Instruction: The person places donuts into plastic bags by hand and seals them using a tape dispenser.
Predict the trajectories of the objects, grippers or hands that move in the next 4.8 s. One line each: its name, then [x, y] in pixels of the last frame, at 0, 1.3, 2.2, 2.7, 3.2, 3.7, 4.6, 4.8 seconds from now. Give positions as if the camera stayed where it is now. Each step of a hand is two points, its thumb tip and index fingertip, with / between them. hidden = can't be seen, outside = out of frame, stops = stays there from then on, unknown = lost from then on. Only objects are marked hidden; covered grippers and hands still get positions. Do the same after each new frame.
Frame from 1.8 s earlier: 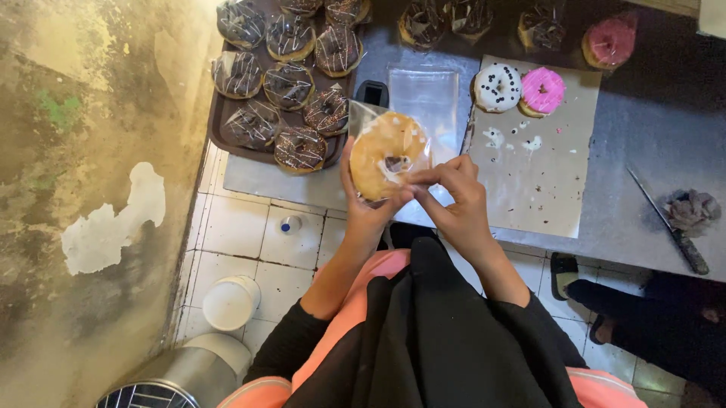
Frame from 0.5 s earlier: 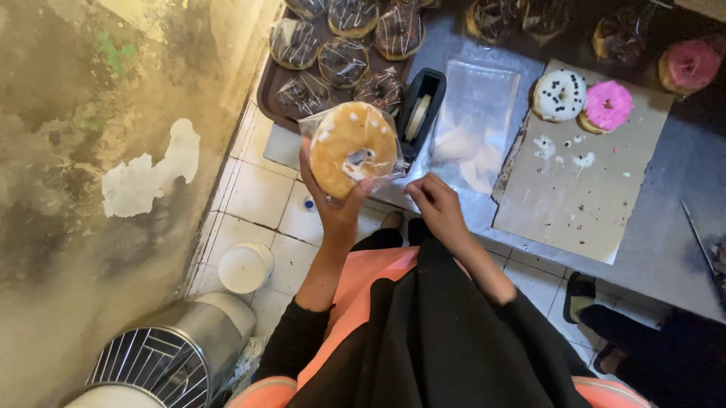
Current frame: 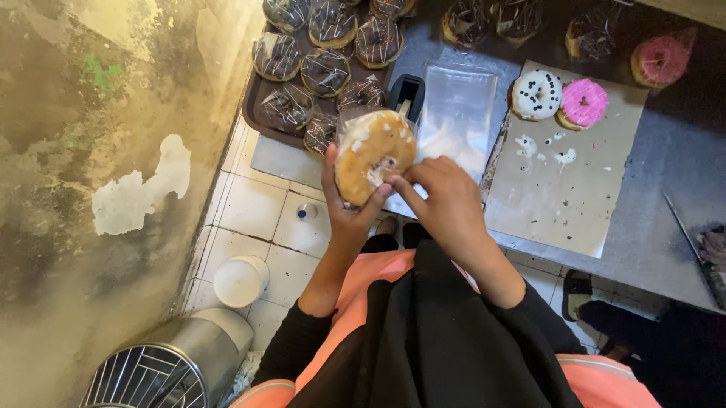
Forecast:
bagged white donut with chocolate chips: [375, 156] [378, 251] [379, 249] [377, 240] [421, 192] [518, 174] [714, 100] [714, 100]
left hand: [387, 191]/[325, 150] [356, 232]/[359, 209] [370, 248]/[385, 208] [365, 205]/[368, 218] [388, 174]/[408, 152] [537, 146]/[550, 141] [465, 145]/[478, 141] [460, 147]/[464, 145]
right hand: [393, 179]/[413, 189] [397, 151]/[398, 155] [408, 219]/[401, 225] [394, 240]/[382, 223] [463, 176]/[426, 178] [528, 161]/[495, 165] [650, 172]/[662, 163] [574, 162]/[576, 155]

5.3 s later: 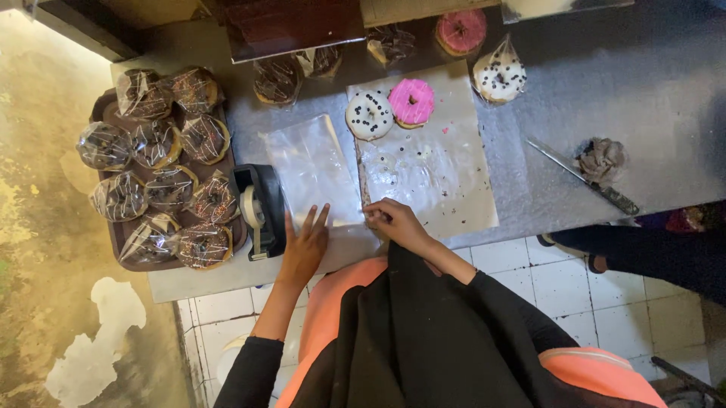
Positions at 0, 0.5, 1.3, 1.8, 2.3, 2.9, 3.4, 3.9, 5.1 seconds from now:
pink frosted donut: [412, 102] [412, 102] [412, 102] [412, 102] [412, 102] [412, 102] [412, 102] [409, 108] [446, 117]
clear plastic bag: hidden [315, 186] [380, 217] [358, 227] [405, 191] [392, 191] [386, 216] [276, 190] [285, 188]
left hand: [324, 232]/[323, 231] [332, 245]/[327, 242] [337, 195]/[332, 202] [343, 213]/[338, 190] [368, 194]/[378, 174] [430, 239]/[426, 234] [355, 191]/[320, 166] [224, 191]/[224, 177] [231, 188]/[235, 172]
right hand: [371, 222]/[364, 212] [345, 253]/[343, 244] [385, 206]/[397, 194] [362, 221]/[353, 225] [378, 223]/[386, 224] [391, 165]/[364, 150] [337, 232]/[338, 203] [390, 142]/[402, 96] [367, 89]/[372, 91]

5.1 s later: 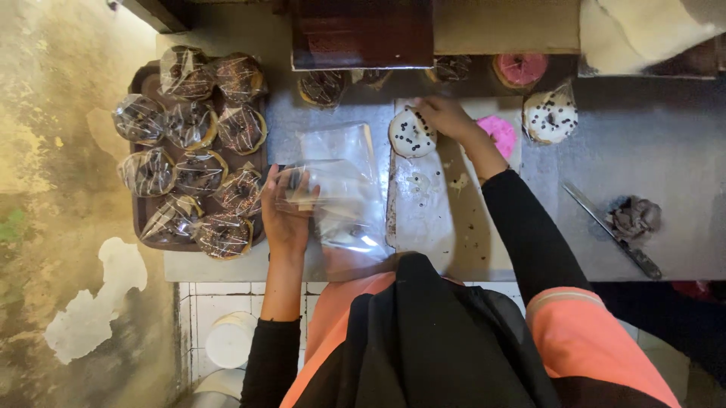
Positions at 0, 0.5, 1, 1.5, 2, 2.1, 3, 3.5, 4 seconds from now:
white donut with chocolate chips: [412, 134] [411, 136] [416, 149] [451, 137] [446, 172] [443, 175] [342, 165] [354, 251] [384, 292]
clear plastic bag: [321, 190] [311, 195] [317, 186] [338, 184] [365, 186] [364, 183] [338, 158] [348, 258] [382, 314]
left hand: [269, 185]/[272, 166] [260, 189]/[264, 171] [271, 184]/[276, 164] [293, 173]/[300, 161] [315, 173]/[326, 161] [314, 175]/[327, 164] [317, 182]/[330, 166] [262, 271]/[311, 213] [316, 265]/[361, 255]
right hand: [418, 101]/[420, 103] [404, 109]/[420, 111] [413, 154]/[417, 139] [476, 118]/[466, 98] [466, 186]/[480, 139] [459, 190]/[473, 147] [357, 236]/[371, 183] [378, 263]/[377, 262] [410, 266]/[417, 262]

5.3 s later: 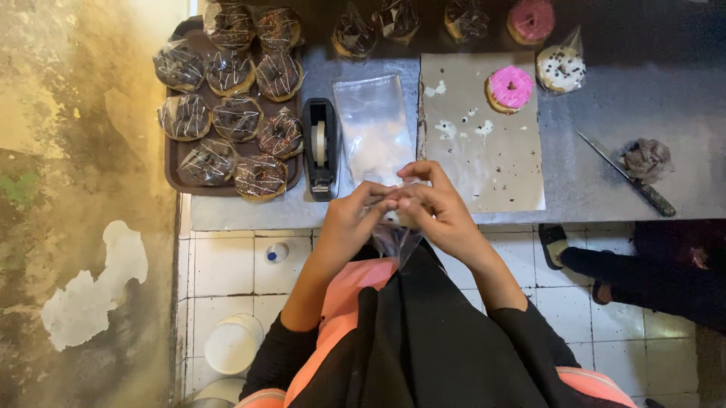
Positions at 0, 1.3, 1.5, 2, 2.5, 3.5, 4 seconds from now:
white donut with chocolate chips: [394, 212] [360, 183] [339, 170] [304, 181] [226, 203] [229, 197] [198, 210]
clear plastic bag: [395, 224] [364, 191] [339, 170] [301, 178] [225, 201] [226, 196] [198, 210]
left hand: [394, 205]/[392, 194] [348, 177]/[338, 168] [304, 180]/[359, 187] [331, 210]/[310, 178] [237, 216]/[227, 202] [239, 213]/[222, 196] [211, 225]/[196, 210]
right hand: [399, 204]/[392, 201] [376, 173]/[367, 170] [350, 187]/[344, 188] [324, 205]/[329, 198] [322, 169]/[322, 175] [339, 190]/[344, 187] [335, 193]/[341, 193]

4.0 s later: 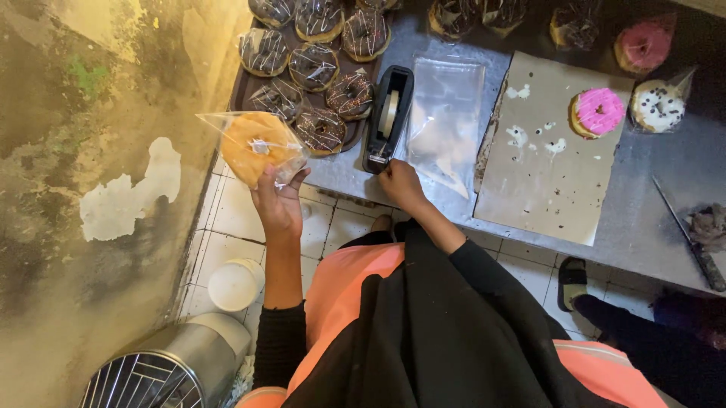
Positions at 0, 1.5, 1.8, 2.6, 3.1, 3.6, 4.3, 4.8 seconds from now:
white donut with chocolate chips: [261, 148] [364, 174] [369, 170] [383, 177] [369, 211] [344, 203] [338, 177] [351, 186]
clear plastic bag: [261, 148] [364, 176] [369, 170] [383, 177] [373, 213] [348, 205] [341, 178] [353, 187]
left hand: [269, 166]/[258, 148] [363, 190]/[366, 177] [372, 186]/[369, 171] [351, 193]/[360, 179] [347, 187]/[356, 168] [315, 190]/[316, 170] [312, 176]/[310, 145] [318, 179]/[319, 147]
right hand: [384, 175]/[388, 177] [373, 193]/[390, 173] [382, 190]/[376, 185] [389, 212]/[396, 170] [410, 156]/[406, 148] [384, 150]/[374, 157] [385, 189]/[386, 204] [378, 204]/[394, 183]

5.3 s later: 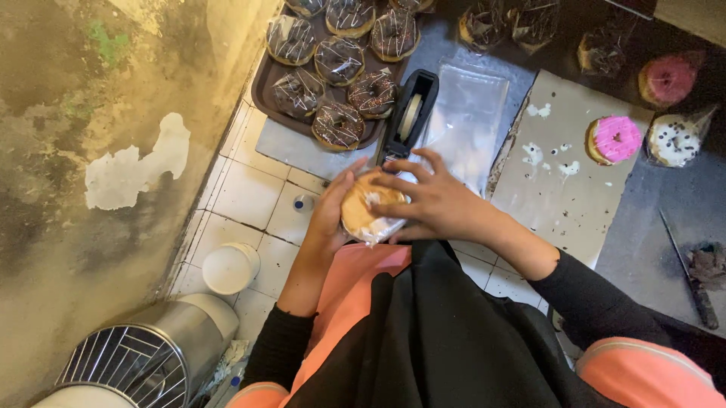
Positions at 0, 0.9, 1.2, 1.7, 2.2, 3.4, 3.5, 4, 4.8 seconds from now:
white donut with chocolate chips: [373, 205] [379, 239] [381, 237] [384, 230] [462, 180] [537, 60] stops
clear plastic bag: [373, 209] [381, 241] [382, 237] [384, 233] [458, 179] [537, 60] stops
clear plastic bag: hidden hidden hidden hidden hidden [468, 111] [468, 113] [532, 214] [605, 203]
left hand: [349, 173]/[361, 159] [369, 226]/[388, 212] [375, 227]/[384, 185] [382, 220]/[388, 209] [429, 166]/[434, 160] [454, 186]/[472, 170] [457, 204]/[472, 189] [490, 175]/[499, 160] [590, 210]/[574, 196]
right hand: [385, 241]/[374, 207] [390, 177]/[393, 184] [399, 183]/[403, 185] [405, 230]/[419, 220] [504, 176]/[497, 168] [489, 187]/[474, 186] [486, 189]/[483, 179] [569, 219]/[563, 197] [629, 192]/[633, 178]

